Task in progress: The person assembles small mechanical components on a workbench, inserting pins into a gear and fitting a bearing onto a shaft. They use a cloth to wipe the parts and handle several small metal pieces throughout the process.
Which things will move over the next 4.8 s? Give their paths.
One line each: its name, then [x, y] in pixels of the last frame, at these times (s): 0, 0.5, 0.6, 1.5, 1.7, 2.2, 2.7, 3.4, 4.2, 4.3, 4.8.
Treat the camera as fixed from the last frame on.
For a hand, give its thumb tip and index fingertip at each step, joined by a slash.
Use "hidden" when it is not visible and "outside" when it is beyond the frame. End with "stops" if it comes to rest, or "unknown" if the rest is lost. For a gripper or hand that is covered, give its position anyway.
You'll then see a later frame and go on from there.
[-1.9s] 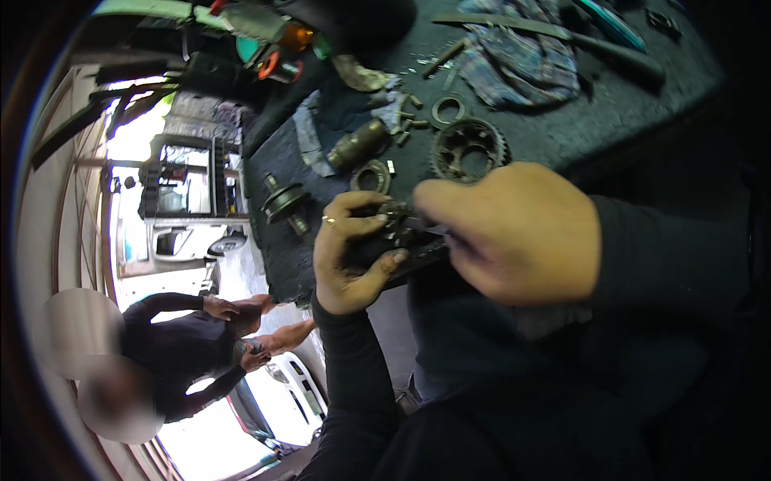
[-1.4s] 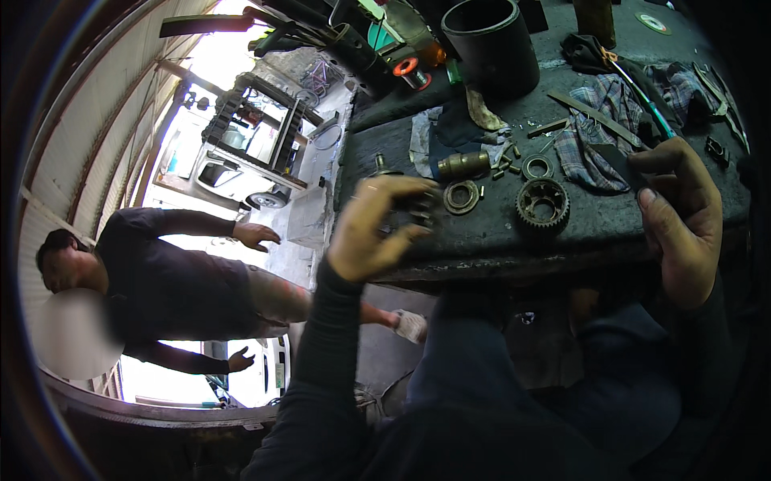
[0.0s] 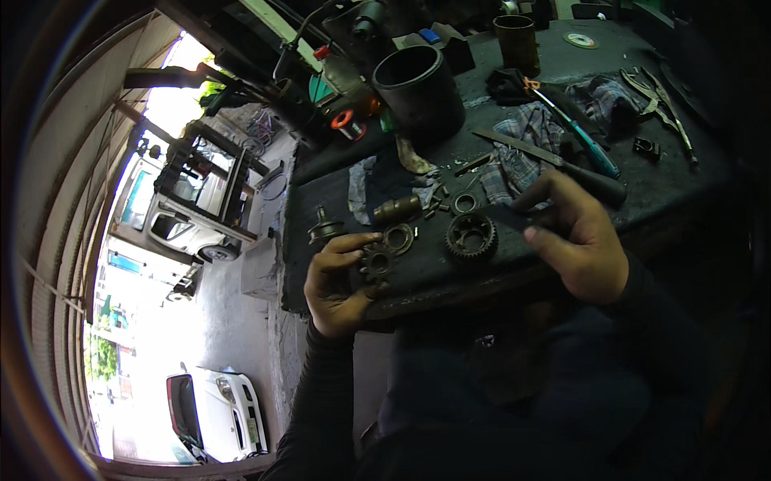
small metal pinion gear: [377, 262] [424, 272] [422, 271] [422, 272] [421, 271] [421, 271] [415, 273] [420, 270] [421, 274] stops
thin flat metal blade: [508, 218] [452, 266] [450, 267] [440, 274] [445, 274] hidden hidden hidden hidden [436, 275] hidden
left hand: [391, 289]/[356, 258] [422, 294]/[413, 265] [419, 291]/[412, 261] [421, 287]/[416, 254] [420, 287]/[415, 254] [419, 287]/[415, 254] [420, 288]/[412, 255] [423, 289]/[413, 255] [419, 289]/[414, 259] [417, 291]/[410, 262] [415, 295]/[404, 269]
right hand: [530, 239]/[519, 214] [484, 296]/[481, 280] [483, 295]/[479, 279] [462, 299]/[465, 291] [461, 292]/[462, 282] [456, 297]/[457, 286] [452, 293]/[457, 286] [453, 296]/[457, 289] [457, 295]/[460, 286] [458, 291]/[459, 282] [452, 304]/[455, 294]

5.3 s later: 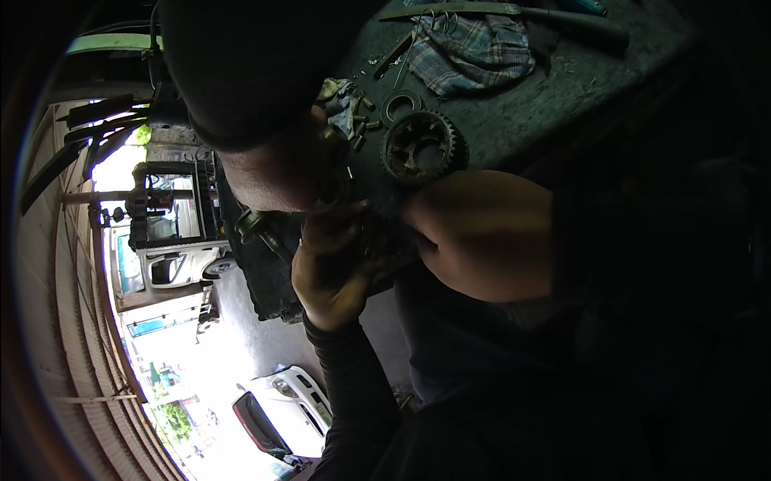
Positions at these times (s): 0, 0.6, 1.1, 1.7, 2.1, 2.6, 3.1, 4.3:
right hand: [416, 250]/[415, 232] [420, 242]/[428, 236] [420, 248]/[425, 237] [426, 251]/[432, 236] [428, 250]/[435, 237] [429, 252]/[434, 238] [436, 256]/[433, 238] [438, 250]/[435, 232]

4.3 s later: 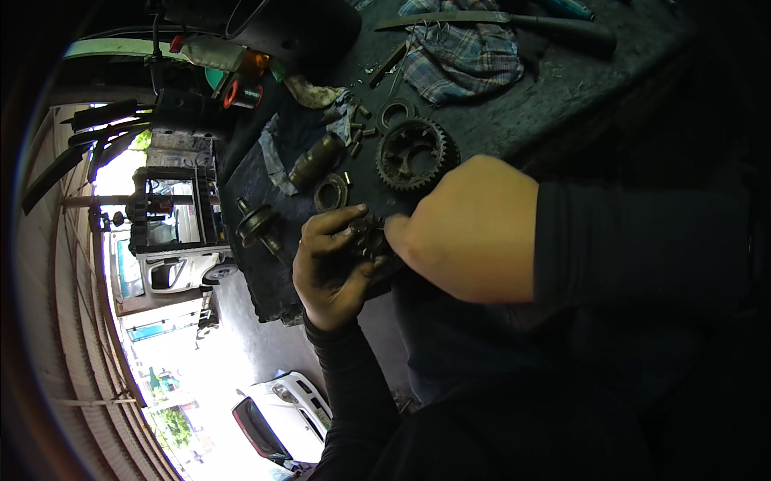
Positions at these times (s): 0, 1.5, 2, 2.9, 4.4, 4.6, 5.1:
small metal pinion gear: [370, 237] [248, 264] [223, 282] [356, 240] stops
thin flat metal blade: hidden [417, 102] [408, 124] [376, 230] [392, 241] [377, 237] [391, 231]
left hand: [370, 262]/[341, 245] [249, 274]/[247, 248] [220, 295]/[222, 282] [341, 253]/[344, 229] [338, 259]/[342, 226] [341, 256]/[345, 227] [344, 252]/[345, 225]
right hand: [423, 256]/[420, 239] [462, 117]/[439, 109] [449, 134]/[426, 138] [439, 260]/[414, 236] [413, 255]/[408, 241] [412, 254]/[407, 238] [406, 248]/[398, 232]

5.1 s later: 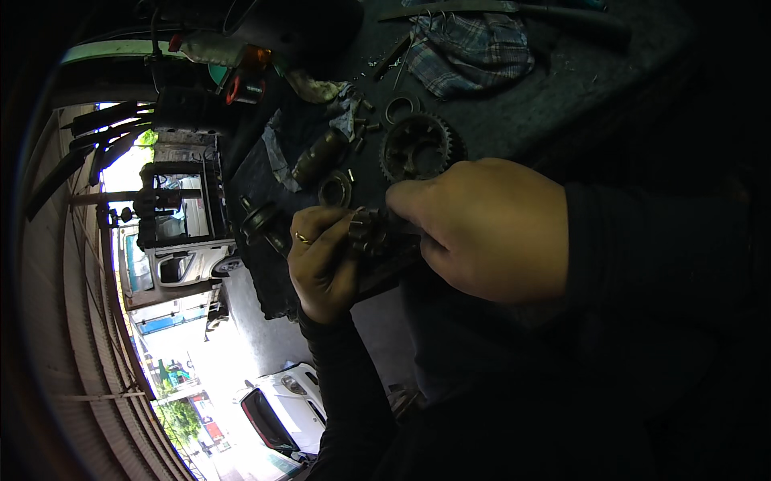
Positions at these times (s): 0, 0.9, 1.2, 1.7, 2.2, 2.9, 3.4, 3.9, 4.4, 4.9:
small metal pinion gear: [367, 231] [362, 239] [364, 236] [365, 237] [363, 237] [367, 232] [311, 240] [285, 245] [366, 242] [365, 238]
thin flat metal blade: [404, 226] [396, 232] [398, 234] hidden hidden [408, 226] [433, 108] [436, 125] [420, 233] [387, 228]
left hand: [354, 244]/[356, 216] [348, 253]/[348, 223] [348, 251]/[350, 221] [350, 248]/[353, 219] [353, 246]/[356, 217] [349, 243]/[350, 218] [277, 243]/[291, 220] [269, 259]/[273, 238] [349, 245]/[344, 233] [357, 244]/[345, 226]
right hand: [419, 245]/[411, 226] [410, 247]/[401, 229] [415, 250]/[404, 232] [424, 255]/[414, 240] [426, 255]/[421, 240] [435, 231]/[415, 217] [498, 106]/[428, 84] [485, 136]/[424, 123] [461, 240]/[469, 228] [448, 253]/[444, 233]

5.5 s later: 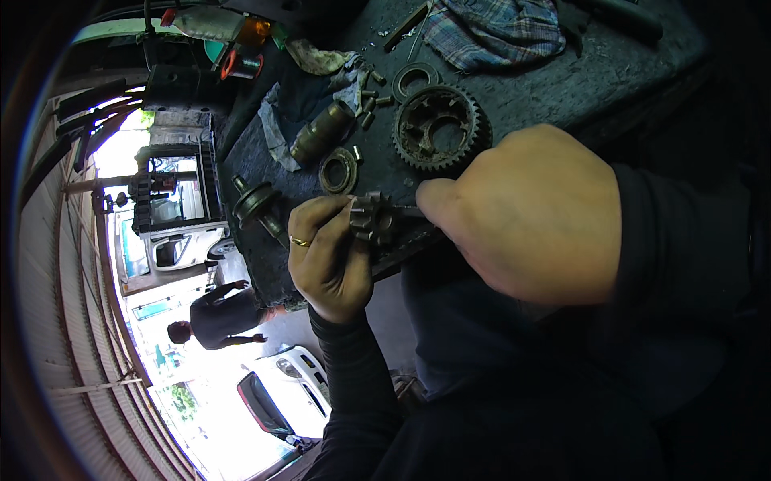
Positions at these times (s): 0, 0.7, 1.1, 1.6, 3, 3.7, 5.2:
small metal pinion gear: [372, 218] [377, 229] stops
thin flat metal blade: [408, 213] [403, 221] [399, 235] [397, 231] hidden hidden [406, 240]
left hand: [353, 229]/[348, 208] [385, 252]/[360, 199] [380, 254]/[359, 206] [386, 254]/[358, 205] [392, 249]/[363, 198] [386, 255]/[363, 203] [378, 254]/[364, 203]
right hand: [454, 238]/[455, 222] [466, 253]/[464, 233] [452, 265]/[446, 242] [449, 262]/[445, 242] [460, 256]/[455, 234] [451, 257]/[450, 237] [475, 253]/[442, 233]

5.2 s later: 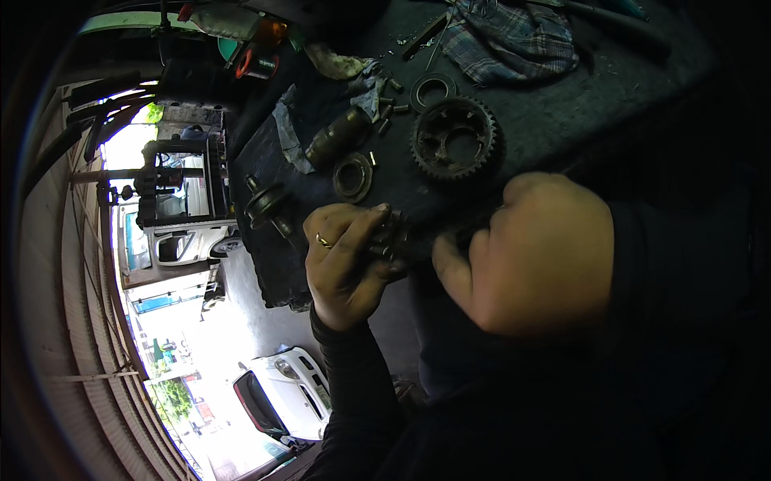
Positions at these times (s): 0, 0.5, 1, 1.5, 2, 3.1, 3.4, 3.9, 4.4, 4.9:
right hand: [487, 261]/[457, 240] [485, 259]/[454, 246] [472, 250]/[468, 235] [464, 262]/[499, 251] [484, 285]/[467, 264] [474, 276]/[488, 262] [473, 276]/[450, 262] [452, 269]/[498, 266] [452, 273]/[505, 263] [471, 245]/[482, 229]

